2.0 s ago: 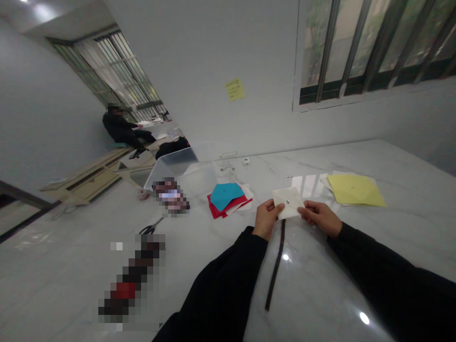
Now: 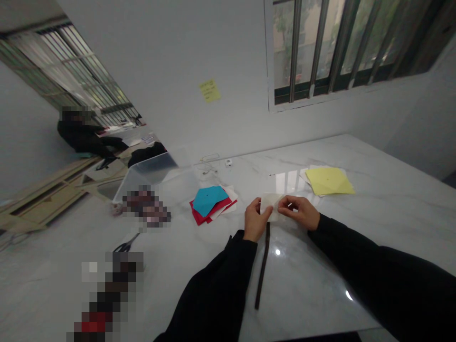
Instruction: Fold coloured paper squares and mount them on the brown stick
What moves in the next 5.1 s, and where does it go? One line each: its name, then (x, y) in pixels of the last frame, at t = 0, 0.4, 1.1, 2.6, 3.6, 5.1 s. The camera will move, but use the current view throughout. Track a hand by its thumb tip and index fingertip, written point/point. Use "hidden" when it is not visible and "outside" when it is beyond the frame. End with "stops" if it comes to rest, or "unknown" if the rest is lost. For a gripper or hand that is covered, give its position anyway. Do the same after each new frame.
white folded paper: (271, 206) (253, 199) (253, 196) (276, 203) (272, 199) (263, 195)
left hand: (274, 207)/(271, 202) (248, 196)/(249, 196) (256, 199)/(250, 194) (272, 205)/(273, 205) (265, 209)/(261, 196) (255, 204)/(250, 185)
right hand: (280, 208)/(281, 210) (288, 211)/(287, 212) (284, 185)/(279, 182) (274, 208)/(278, 192) (288, 192)/(296, 192) (281, 196)/(278, 188)

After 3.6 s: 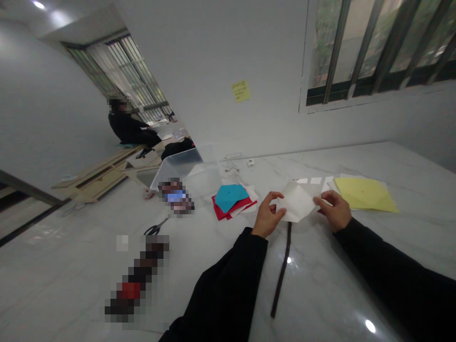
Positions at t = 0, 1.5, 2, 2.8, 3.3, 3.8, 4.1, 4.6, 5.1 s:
white folded paper: (296, 202) (288, 197) (289, 198) (268, 198) (230, 195) stops
left hand: (288, 212)/(284, 198) (278, 206)/(274, 185) (274, 201)/(271, 187) (251, 189)/(250, 181) (252, 202)/(246, 192) (288, 209)/(291, 203) (284, 210)/(289, 208) (281, 211)/(289, 210) (281, 213)/(289, 211)
right hand: (314, 197)/(323, 199) (306, 201)/(303, 192) (305, 207)/(303, 195) (305, 202)/(300, 196) (308, 196)/(298, 199) (347, 184)/(346, 177) (347, 197)/(348, 189) stops

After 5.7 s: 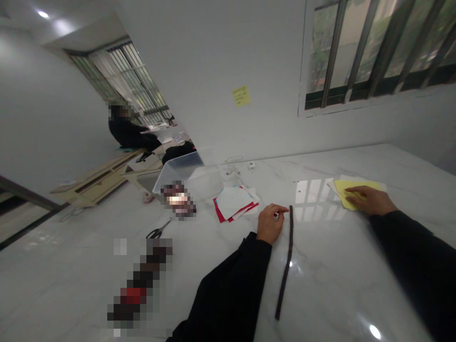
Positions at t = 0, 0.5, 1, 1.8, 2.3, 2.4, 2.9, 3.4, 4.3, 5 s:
yellow folded paper: (356, 192) (356, 192) (351, 193) (304, 211) (307, 210) (308, 209) (313, 213) (315, 211) (313, 211) (308, 218)
left hand: (282, 214)/(290, 212) (283, 214)/(290, 212) (283, 214)/(290, 212) (281, 202)/(289, 200) (284, 205)/(291, 204) (285, 203)/(292, 203) (295, 211)/(293, 204) (298, 214)/(294, 205) (294, 214)/(291, 207) (299, 218)/(295, 210)
right hand: (348, 196)/(348, 191) (348, 199)/(348, 192) (350, 196)/(353, 196) (313, 202)/(314, 202) (314, 202)/(314, 202) (312, 202)/(313, 202) (303, 212)/(299, 211) (303, 212)/(297, 212) (303, 212)/(296, 210) (303, 216)/(295, 213)

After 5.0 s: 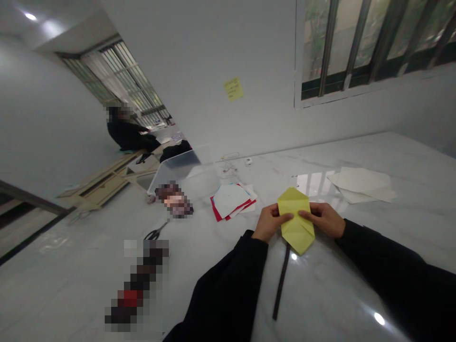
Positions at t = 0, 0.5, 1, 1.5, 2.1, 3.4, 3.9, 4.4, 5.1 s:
yellow folded paper: (296, 219) (296, 220) (306, 199) (300, 200) (296, 201) (295, 204) (301, 212) (305, 204) (309, 202)
left hand: (295, 216)/(292, 206) (297, 217)/(293, 206) (295, 217)/(299, 202) (298, 211)/(294, 207) (296, 210)/(293, 203) (293, 208)/(292, 210) (299, 215)/(298, 216) (293, 207)/(291, 215) (301, 214)/(296, 214)
right hand: (299, 213)/(292, 209) (298, 218)/(292, 216) (306, 195)/(303, 199) (301, 204)/(296, 205) (297, 213)/(292, 210) (297, 215)/(292, 214) (299, 213)/(295, 211) (303, 205)/(302, 207) (305, 203)/(308, 204)

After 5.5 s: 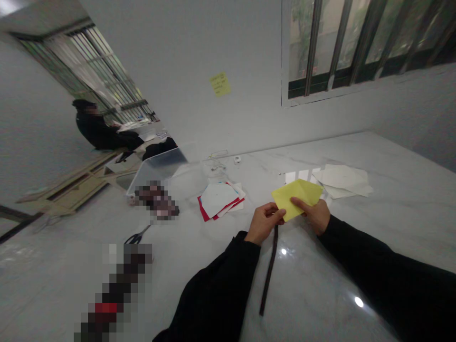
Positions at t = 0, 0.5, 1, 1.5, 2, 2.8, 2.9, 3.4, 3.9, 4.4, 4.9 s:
yellow folded paper: (296, 199) (281, 201) (282, 208) (283, 208) (282, 209) (286, 216) (286, 216) (283, 214) (273, 203) (265, 198) (264, 200)
left hand: (287, 211)/(285, 210) (274, 203)/(273, 201) (281, 209)/(280, 204) (281, 210)/(282, 205) (282, 210)/(282, 210) (286, 216)/(286, 216) (287, 217)/(286, 216) (284, 214)/(284, 212) (275, 204)/(274, 205) (266, 197)/(266, 197) (265, 199)/(264, 197)
right hand: (291, 199)/(294, 200) (306, 186)/(287, 197) (286, 208)/(280, 208) (286, 208)/(281, 207) (284, 210)/(280, 208) (290, 200)/(287, 211) (291, 200)/(288, 211) (290, 202)/(288, 214) (284, 209)/(287, 221) (288, 199)/(286, 204) (285, 182)/(285, 181)

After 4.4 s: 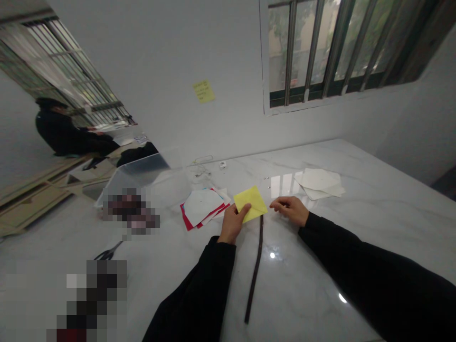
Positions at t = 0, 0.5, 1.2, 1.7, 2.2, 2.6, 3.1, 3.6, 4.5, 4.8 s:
yellow folded paper: (250, 204) (250, 206) (256, 208) (256, 212) (259, 212) (261, 212) (263, 214) (267, 215) stops
left hand: (252, 203)/(252, 203) (250, 205)/(250, 203) (255, 209)/(255, 206) (256, 213)/(256, 208) (260, 212)/(260, 210) (263, 213)/(263, 211) (266, 215)/(266, 213) stops
right hand: (273, 204)/(271, 209) (270, 187)/(271, 186) (285, 199)/(286, 200) (284, 201)/(284, 202) (280, 202)/(279, 202) (272, 211)/(272, 210) (268, 216)/(266, 215) (269, 217)/(269, 218) (268, 217)/(268, 209) (268, 217)/(267, 210)

